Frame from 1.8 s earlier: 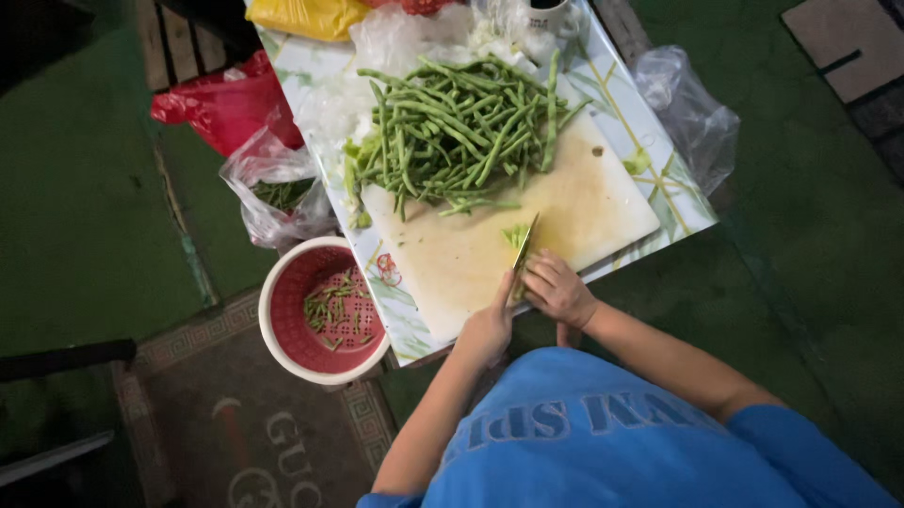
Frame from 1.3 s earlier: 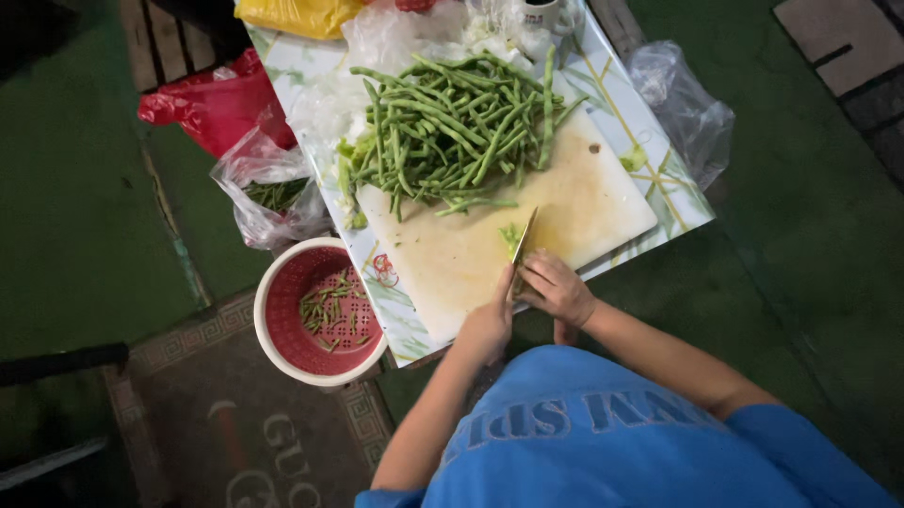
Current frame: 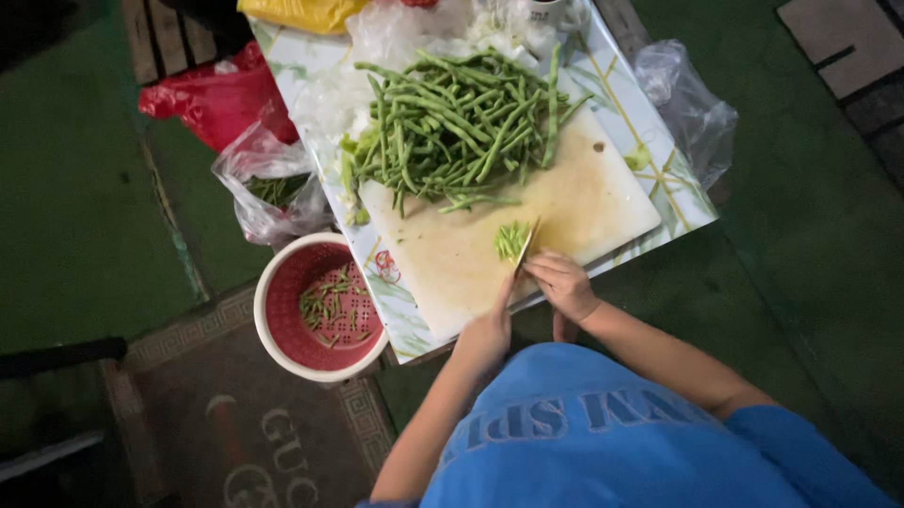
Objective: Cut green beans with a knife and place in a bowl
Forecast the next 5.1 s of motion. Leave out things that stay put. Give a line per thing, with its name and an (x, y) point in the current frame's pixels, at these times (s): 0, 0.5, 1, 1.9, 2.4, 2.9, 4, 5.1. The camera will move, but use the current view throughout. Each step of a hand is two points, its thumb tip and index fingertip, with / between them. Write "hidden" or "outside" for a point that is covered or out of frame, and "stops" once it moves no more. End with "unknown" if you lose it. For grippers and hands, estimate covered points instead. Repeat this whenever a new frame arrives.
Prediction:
kitchen knife with yellow handle: (520, 262) (489, 291) (395, 330) (428, 281) (490, 281) (489, 279) (495, 282) (498, 282)
green bean: hidden hidden hidden (511, 239) (499, 264) (498, 263) (502, 253) (496, 240)
left hand: (507, 314)/(512, 276) (495, 324)/(480, 288) (416, 343)/(393, 307) (450, 325)/(429, 281) (487, 336)/(484, 294) (483, 345)/(483, 302) (485, 339)/(486, 297) (483, 338)/(488, 298)
right hand: (529, 269)/(523, 265) (487, 237)/(505, 207) (376, 257)/(370, 233) (509, 233)/(503, 225) (494, 280)/(491, 264) (497, 280)/(491, 265) (507, 277)/(502, 267) (504, 282)/(506, 275)

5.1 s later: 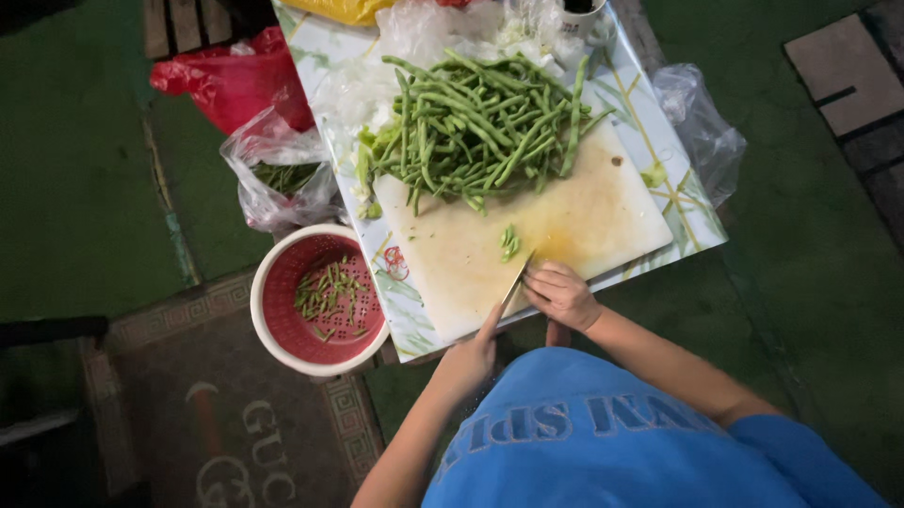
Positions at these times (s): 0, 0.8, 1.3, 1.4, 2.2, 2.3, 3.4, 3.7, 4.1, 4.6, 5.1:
kitchen knife with yellow handle: (511, 289) (480, 307) (317, 326) (311, 317) (439, 275) (478, 280) (523, 286) (520, 274) (531, 259) stops
green bean: hidden hidden hidden hidden (563, 190) (542, 284) (536, 275) (536, 272) (533, 262) (533, 260) (532, 251)
left hand: (493, 344)/(500, 304) (503, 320)/(482, 280) (344, 350)/(312, 331) (342, 344)/(307, 327) (458, 321)/(433, 285) (489, 333)/(476, 291) (511, 342)/(514, 303) (514, 329)/(516, 289) (523, 309)/(525, 270) stops
right hand: (517, 289)/(520, 283) (479, 252)/(475, 226) (487, 188)/(478, 165) (526, 163)/(510, 146) (581, 195)/(570, 189) (538, 301)/(531, 285) (533, 295)/(526, 276) (534, 291)/(531, 271) (522, 314)/(525, 283) (525, 307)/(530, 275) (530, 298)/(530, 277)

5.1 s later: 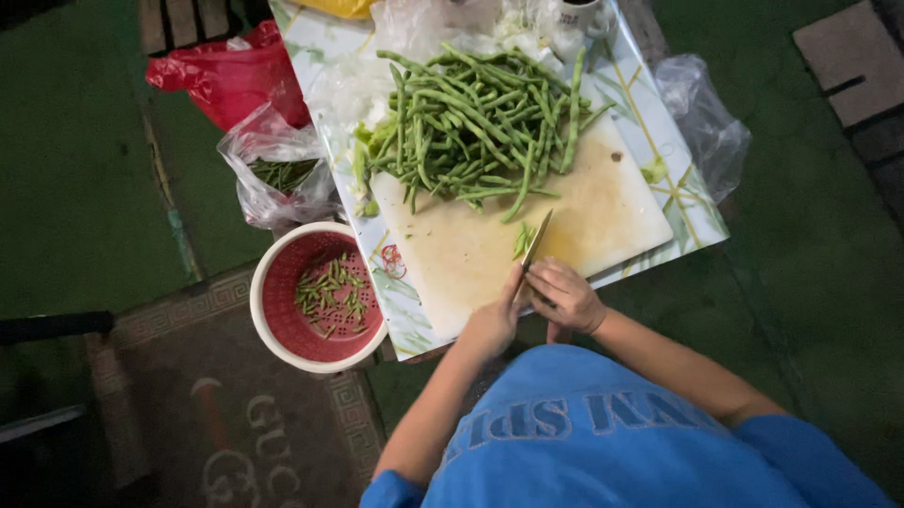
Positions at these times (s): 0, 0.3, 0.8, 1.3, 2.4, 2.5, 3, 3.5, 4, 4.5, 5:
kitchen knife with yellow handle: (528, 257) (522, 283) (480, 305) (460, 307) (425, 291) (483, 277) (513, 258) (514, 255) (514, 256) (512, 257) (504, 269)
green bean: (525, 248) (526, 246) (527, 244) (463, 254) hidden hidden hidden hidden hidden hidden hidden
green bean: hidden hidden hidden hidden (510, 272) (514, 267) (519, 261) (517, 256) (509, 249) (508, 243) (499, 248)
left hand: (515, 307)/(519, 270) (505, 334)/(512, 295) (484, 341)/(470, 305) (470, 339)/(454, 301) (435, 336)/(425, 295) (477, 335)/(475, 293) (497, 316)/(503, 274) (502, 313)/(503, 272) (501, 309)/(505, 270) (501, 308)/(505, 271) (497, 312)/(498, 273)
right hand: (524, 295)/(524, 275) (537, 284)/(528, 272) (521, 262)/(542, 214) (459, 275)/(458, 243) (505, 298)/(502, 280) (504, 296)/(502, 272) (513, 295)/(508, 269) (513, 297)/(507, 273) (507, 295)/(507, 275) (513, 286)/(511, 274) (519, 271)/(514, 270)

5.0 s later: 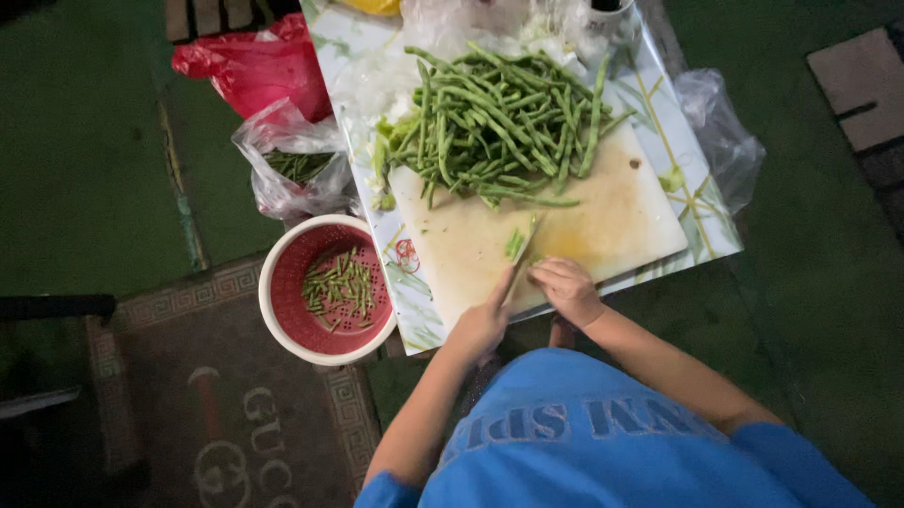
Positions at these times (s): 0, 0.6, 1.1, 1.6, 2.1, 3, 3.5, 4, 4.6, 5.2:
kitchen knife with yellow handle: (517, 265) (515, 269) (532, 279) (533, 273) (533, 270) (536, 277) (537, 280) (484, 280) (487, 298) (281, 318)
green bean: (545, 202) (557, 258) (545, 288) (546, 281) (544, 273) (540, 247) (542, 245) (537, 242) hidden hidden
left hand: (508, 308)/(510, 269) (510, 315)/(507, 275) (510, 330)/(522, 288) (514, 326)/(523, 290) (514, 318)/(524, 285) (514, 329)/(525, 288) (516, 328)/(527, 291) (491, 322)/(481, 284) (500, 317)/(482, 275) (319, 348)/(284, 331)
right hand: (531, 269)/(527, 268) (553, 235)/(545, 227) (538, 290)/(535, 265) (539, 289)/(536, 265) (538, 294)/(539, 269) (538, 284)/(545, 267) (544, 280)/(544, 270) (536, 258)/(549, 232) (482, 243)/(477, 227) (347, 221)/(341, 221)

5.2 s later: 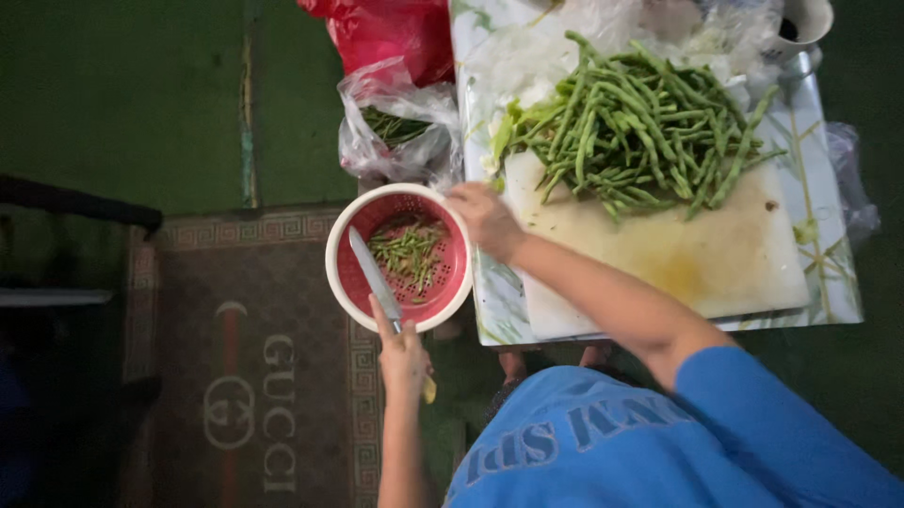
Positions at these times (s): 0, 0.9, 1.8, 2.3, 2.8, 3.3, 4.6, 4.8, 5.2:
kitchen knife with yellow handle: (377, 285) (611, 276) (632, 290) (634, 289) (643, 295) (644, 300) (437, 277) (403, 284) (399, 268)
green bean: hidden (647, 281) (650, 283) (653, 278) (659, 268) (662, 264) (452, 243) hidden hidden
left hand: (410, 324)/(376, 299) (603, 329)/(597, 284) (606, 344)/(619, 305) (612, 339)/(621, 301) (612, 345)/(625, 305) (614, 347)/(627, 307) (461, 329)/(438, 290) (423, 330)/(398, 296) (416, 314)/(393, 282)
right hand: (458, 202)/(452, 201) (639, 294)/(638, 285) (647, 293)/(643, 280) (651, 302)/(648, 288) (652, 303)/(651, 290) (652, 301)/(652, 292) (496, 244)/(488, 230) (588, 232)/(581, 228) (548, 242)/(546, 227)

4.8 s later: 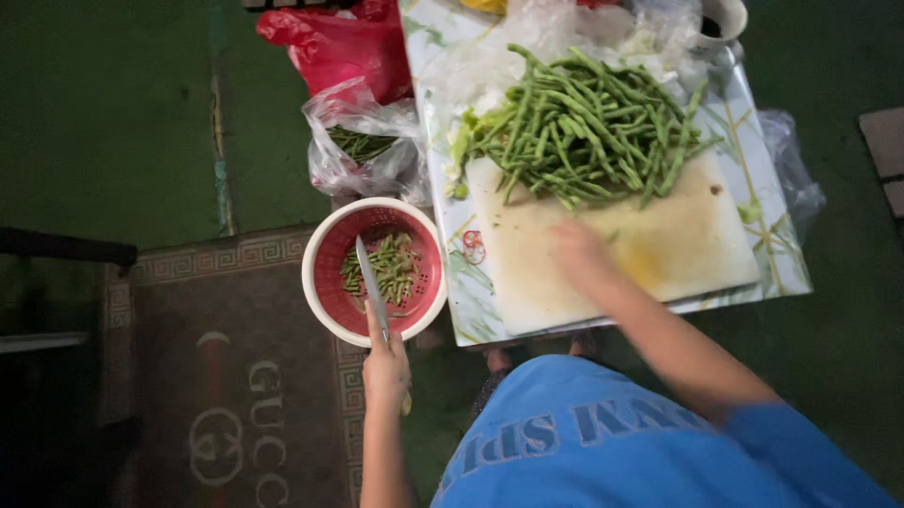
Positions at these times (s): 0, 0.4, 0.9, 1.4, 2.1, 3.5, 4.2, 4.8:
kitchen knife with yellow handle: (373, 291) (369, 276) (461, 251) (560, 262) (605, 263) (601, 295) (590, 274) (600, 282)
green bean: hidden hidden hidden (617, 257) (612, 262) (588, 240) stops
green bean: hidden hidden hidden hidden hidden (645, 184) (614, 274) (616, 280)
left hand: (395, 334)/(369, 304) (388, 320)/(364, 291) (470, 305)/(452, 266) (573, 324)/(553, 282) (586, 321)/(591, 280) (581, 337)/(585, 299) (576, 326)/(580, 287) (583, 321)/(592, 288)
right hand: (548, 226)/(542, 223) (512, 239)/(508, 224) (572, 165)/(559, 135) (616, 263)/(605, 252) (601, 296)/(604, 269) (650, 170)/(642, 173) (605, 299)/(605, 273) (611, 295)/(610, 277)

